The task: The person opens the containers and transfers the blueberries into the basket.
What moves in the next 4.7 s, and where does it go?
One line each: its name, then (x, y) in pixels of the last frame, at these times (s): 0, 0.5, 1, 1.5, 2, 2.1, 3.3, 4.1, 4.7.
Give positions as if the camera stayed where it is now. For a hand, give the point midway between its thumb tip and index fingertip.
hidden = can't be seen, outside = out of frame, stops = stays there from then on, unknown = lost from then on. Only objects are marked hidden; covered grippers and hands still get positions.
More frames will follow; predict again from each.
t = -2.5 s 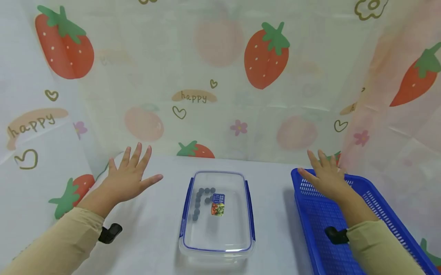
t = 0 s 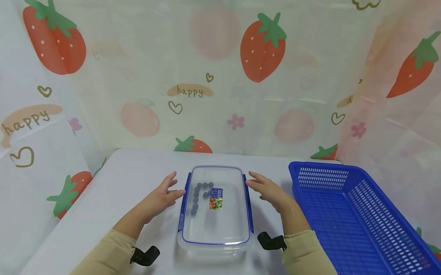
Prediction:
left hand: (182, 178) (185, 185) (187, 190) (188, 190) (187, 190) (186, 190) (185, 190) stops
right hand: (243, 174) (241, 184) stops

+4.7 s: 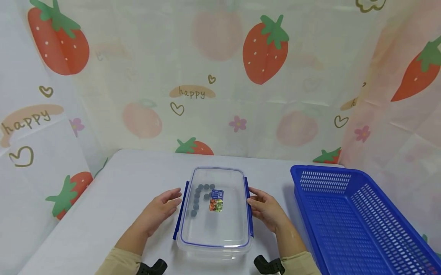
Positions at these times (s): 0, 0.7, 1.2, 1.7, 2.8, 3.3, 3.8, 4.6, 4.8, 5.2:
left hand: (183, 191) (191, 194) (191, 195) (191, 195) (190, 195) (190, 197) (192, 198) (195, 199) stops

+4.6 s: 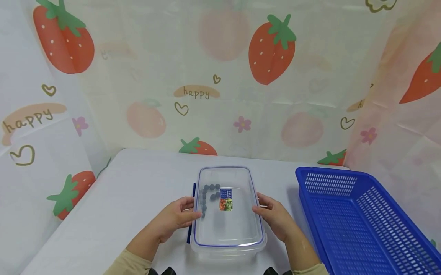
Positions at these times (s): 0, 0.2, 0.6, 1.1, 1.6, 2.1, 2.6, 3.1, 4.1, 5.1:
clear plastic lid with blue seal and label: (226, 206) (226, 206) (227, 205) (228, 201) (228, 200) (228, 200) (227, 197) (208, 186) (135, 193) (131, 214)
left hand: (200, 200) (200, 201) (200, 199) (198, 196) (198, 197) (197, 198) (195, 194) (176, 185) (105, 197) (106, 213)
right hand: (247, 196) (247, 196) (248, 195) (249, 192) (250, 192) (251, 191) (252, 186) (236, 175) (170, 189) (158, 214)

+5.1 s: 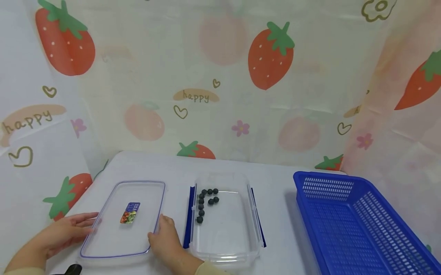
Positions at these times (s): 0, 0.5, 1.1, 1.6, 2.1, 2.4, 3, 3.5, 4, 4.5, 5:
left hand: (103, 216) (106, 214) (102, 213) (104, 197) (115, 173) (131, 167) (168, 163) (195, 188) (212, 216) (212, 221) (210, 222)
right hand: (156, 217) (157, 220) (153, 217) (152, 199) (175, 167) (198, 155) (232, 151) (245, 166) (243, 168) (242, 169) (238, 169)

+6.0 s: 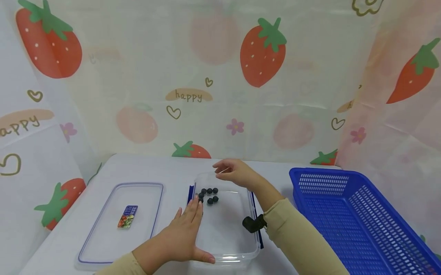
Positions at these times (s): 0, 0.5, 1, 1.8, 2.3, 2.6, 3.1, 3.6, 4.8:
dark blueberry: (216, 199) (216, 199) (216, 199) (215, 201) (215, 198) (210, 194) (213, 184) (237, 168) (317, 187)
right hand: (212, 170) (206, 179) (211, 186) (212, 198) (212, 195) (208, 191) (210, 182) (233, 169) (307, 185)

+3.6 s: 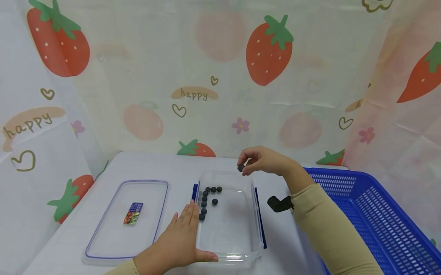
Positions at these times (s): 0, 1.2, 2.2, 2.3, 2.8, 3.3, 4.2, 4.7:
dark blueberry: (240, 167) (322, 188) (327, 213) (325, 215) (316, 209) stops
right hand: (237, 168) (312, 185) (319, 210) (319, 209) (325, 195) (311, 175) (241, 166) (218, 173)

